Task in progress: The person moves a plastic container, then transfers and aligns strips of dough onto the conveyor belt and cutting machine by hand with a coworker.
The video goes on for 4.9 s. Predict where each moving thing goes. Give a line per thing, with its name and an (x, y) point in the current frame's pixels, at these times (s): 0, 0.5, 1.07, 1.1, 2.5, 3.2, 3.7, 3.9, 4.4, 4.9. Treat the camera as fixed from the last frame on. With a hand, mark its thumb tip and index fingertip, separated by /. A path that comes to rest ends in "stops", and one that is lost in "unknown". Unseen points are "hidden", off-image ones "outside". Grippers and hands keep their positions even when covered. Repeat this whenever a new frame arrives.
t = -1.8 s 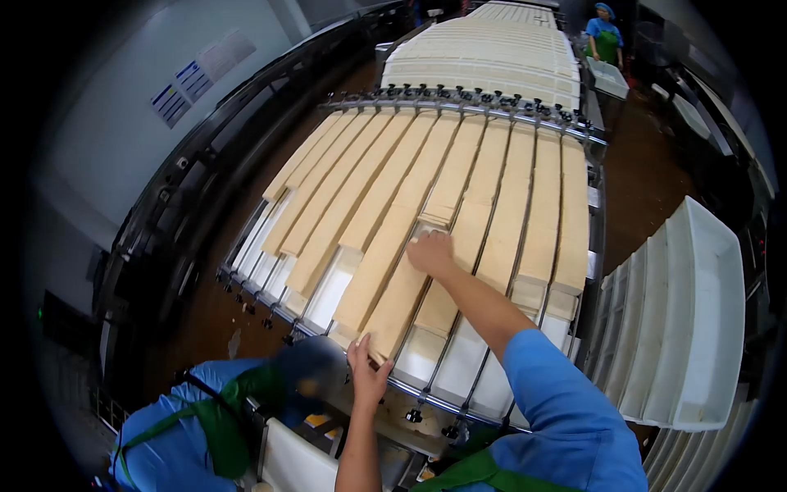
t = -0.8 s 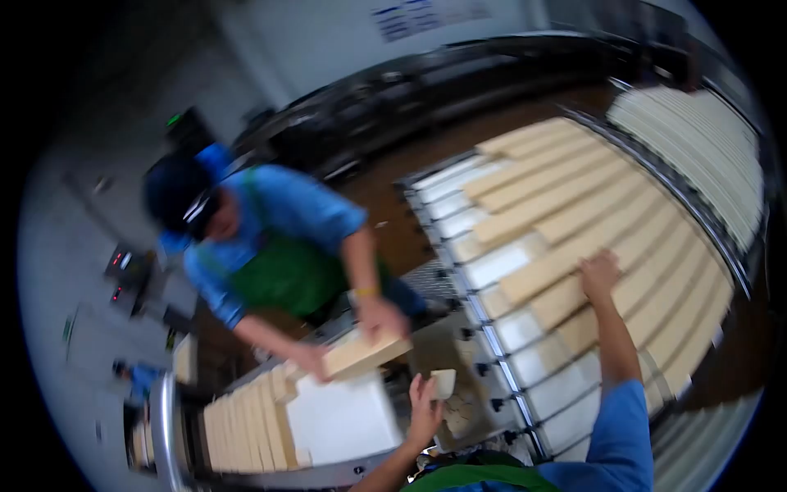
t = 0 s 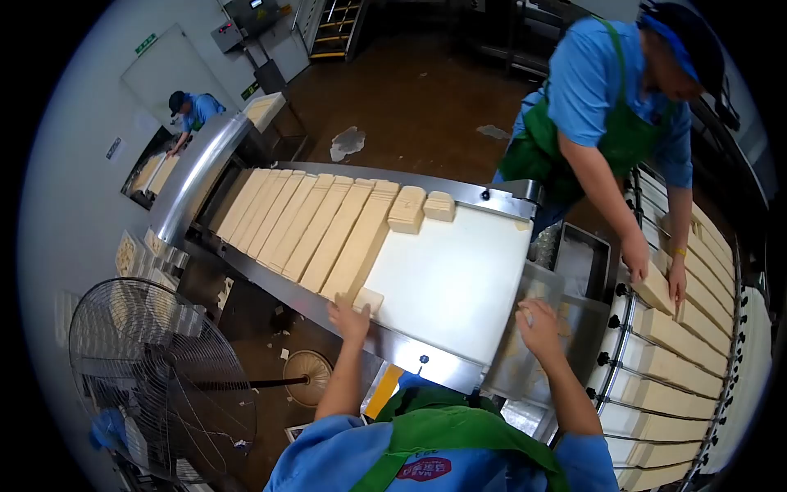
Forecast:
long dough strip: (362, 244) (363, 237) (376, 245) (381, 246) (595, 489) (612, 489) (622, 490) (624, 489) (633, 486) (633, 486)
small dough scrap: hidden hidden hidden hidden hidden hidden hidden hidden (604, 442) (559, 420)
left hand: (368, 306)/(340, 293) (360, 296)/(333, 281) (365, 301)/(343, 279) (368, 303)/(346, 279) (527, 489)/outside outside (564, 490)/(570, 490) (570, 488)/(576, 488) (589, 435)/(593, 430) (496, 355)/(501, 339)
right hand: (520, 316)/(523, 307) (398, 227)/(408, 208) (387, 209)/(407, 195) (395, 211)/(416, 198) (627, 476)/(623, 480) (632, 478)/(632, 481) (640, 482)/(637, 490) (644, 481)/(639, 490) (637, 458)/(661, 463) (648, 452)/(668, 449)

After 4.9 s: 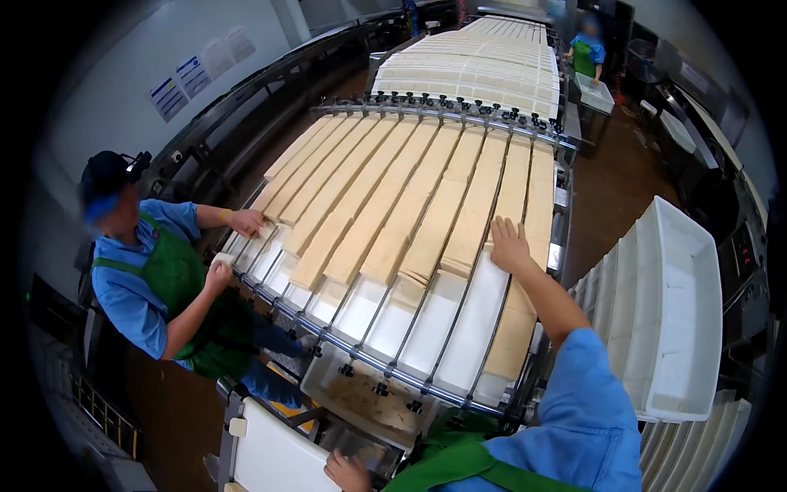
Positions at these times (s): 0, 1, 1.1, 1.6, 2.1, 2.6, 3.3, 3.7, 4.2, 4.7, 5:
long dough strip: hidden outside outside outside outside outside outside outside outside outside (252, 480)
small dough scrap: (379, 446) outside outside outside outside outside outside hidden hidden hidden hidden
left hand: (349, 453)/(334, 449) outside outside outside outside outside outside outside outside outside outside
right hand: (496, 249)/(496, 218) (438, 459)/(435, 454) (425, 462)/(423, 456) (407, 488)/(401, 483) (394, 485)/(388, 479) (413, 476)/(407, 467) (335, 482)/(331, 471) outside outside (238, 491)/(225, 466) (249, 444)/(251, 418)

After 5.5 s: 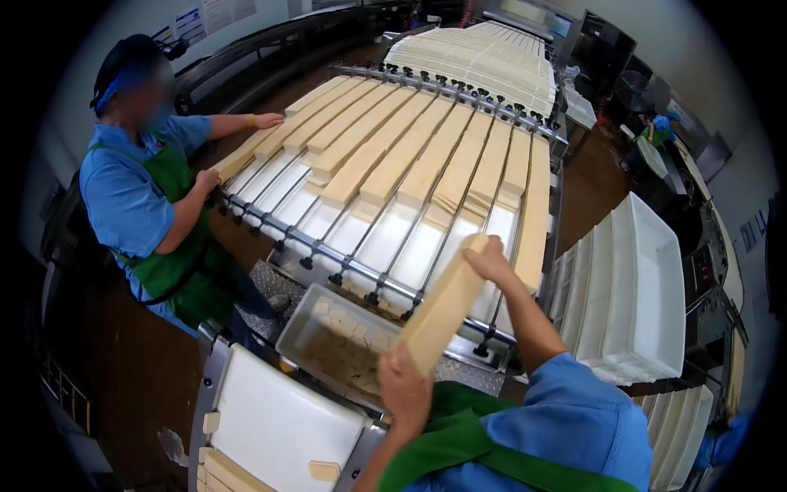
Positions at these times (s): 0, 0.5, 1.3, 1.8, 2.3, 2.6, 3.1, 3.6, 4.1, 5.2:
long dough strip: (443, 307) (497, 267) (507, 229) (498, 243) (506, 217) stops
long dough strip: hidden hidden hidden outside outside outside (251, 487) (258, 471) (323, 377) (462, 243)
left hand: (425, 372)/(398, 345) (493, 339)/(477, 306) (490, 297)/(492, 270) (440, 321)/(437, 291) (342, 429)/(327, 422) outside outside outside (327, 440)/(291, 434) (446, 296)/(440, 270)
right hand: (460, 250)/(483, 240) (484, 212)/(495, 219) (504, 194)/(509, 185) (494, 198)/(504, 184) (372, 332)/(358, 317) (304, 460)/(292, 458) (237, 474)/(217, 458) (225, 455)/(213, 427) (323, 335)/(345, 303) (465, 204)/(481, 189)

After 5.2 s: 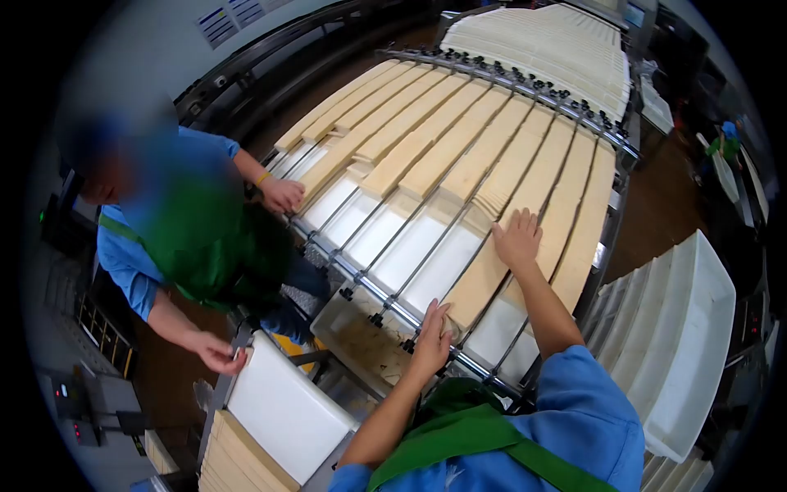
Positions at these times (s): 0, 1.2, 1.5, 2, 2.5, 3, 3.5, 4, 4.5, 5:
long dough strip: (484, 273) (513, 229) stops
long dough strip: hidden (247, 470) (247, 470) (246, 462) (252, 454) (290, 395) (408, 302) (441, 264) (443, 264) (446, 254)
small dough scrap: hidden hidden hidden hidden hidden hidden (361, 359) (401, 323) (395, 321) hidden
left hand: (448, 334)/(446, 306) outside outside (285, 480)/(272, 489) (294, 478)/(275, 481) (306, 439)/(279, 432) (379, 367)/(349, 334) (416, 326)/(395, 296) (397, 331)/(381, 306) (307, 438)/(287, 438)
right hand: (498, 226)/(522, 209) (313, 475)/(309, 476) outside (234, 446)/(220, 432) (229, 426)/(226, 408) (287, 360)/(306, 335) (448, 234)/(465, 232) (470, 211)/(485, 204) (454, 215)/(482, 197) (326, 375)/(315, 352)

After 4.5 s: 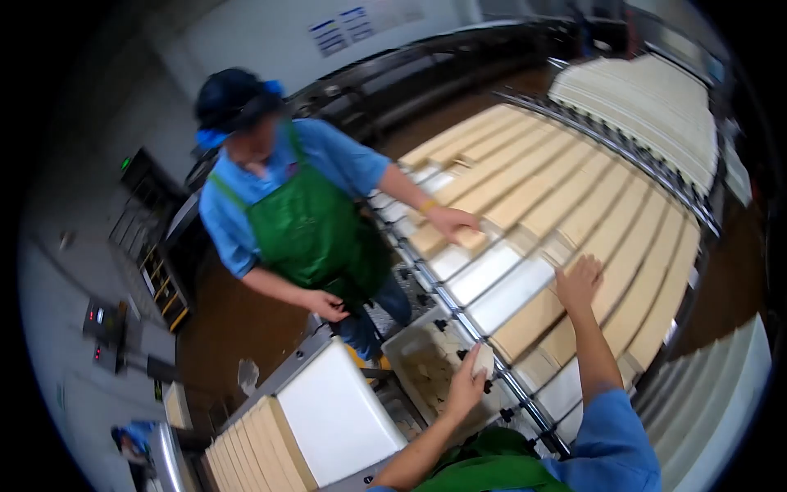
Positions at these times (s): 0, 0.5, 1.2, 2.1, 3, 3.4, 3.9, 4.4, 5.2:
long dough strip: (283, 443) (283, 443) (302, 434) (388, 381) (505, 292) (513, 286) (517, 283) (524, 276) (524, 276)
long dough strip: hidden hidden (275, 447) (275, 447) (275, 447) (275, 447) (275, 447) (289, 445) (296, 441)
small dough scrap: hidden hidden hidden hidden (455, 335) (477, 323) (419, 381) hidden hidden
left hand: (483, 370)/(474, 344) (354, 447)/(333, 442) (316, 474)/(294, 475) (363, 432)/(336, 414) (468, 343)/(452, 308) (476, 327)/(474, 303) (389, 415)/(382, 409) (319, 479)/(303, 479) (312, 475)/(292, 477)
right hand: (555, 272)/(582, 259) (398, 395)/(395, 371) (269, 416)/(265, 397) (395, 349)/(427, 329) (547, 243)/(556, 244) (532, 246)/(549, 232) (492, 284)/(502, 260) (290, 323)/(287, 304) (258, 420)/(257, 403)

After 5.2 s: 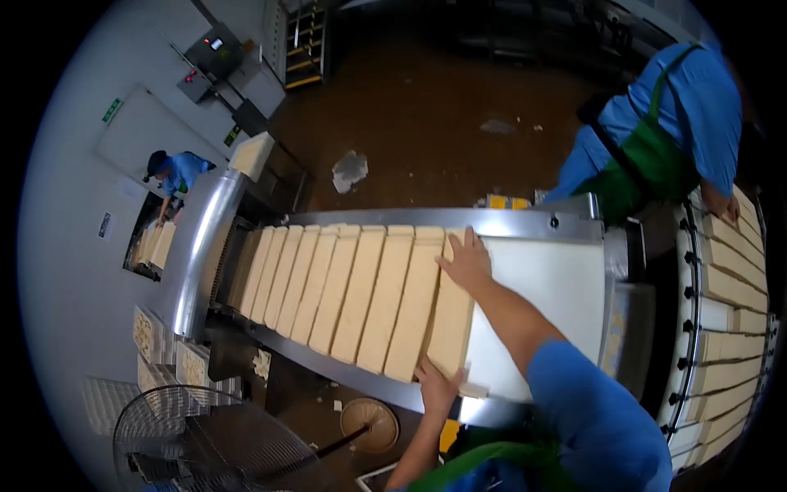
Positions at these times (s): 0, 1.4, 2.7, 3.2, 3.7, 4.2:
long dough strip: (451, 307) (710, 308) (721, 313) (741, 328) (738, 320) (738, 320)
long dough strip: (385, 299) (385, 299) (385, 299) (385, 299) (385, 299) (437, 292)
small dough scrap: hidden (703, 308) (670, 347) hidden hidden hidden
left hand: (463, 372)/(424, 356) (699, 323)/(711, 292) (663, 357)/(674, 331) (638, 386)/(638, 378) (558, 398)/(562, 406) (446, 376)/(412, 366)
right hand: (440, 255)/(452, 232) (734, 309)/(729, 316) (738, 305)/(744, 309) (710, 314)/(718, 300) (648, 384)/(649, 389) (518, 339)/(521, 330)

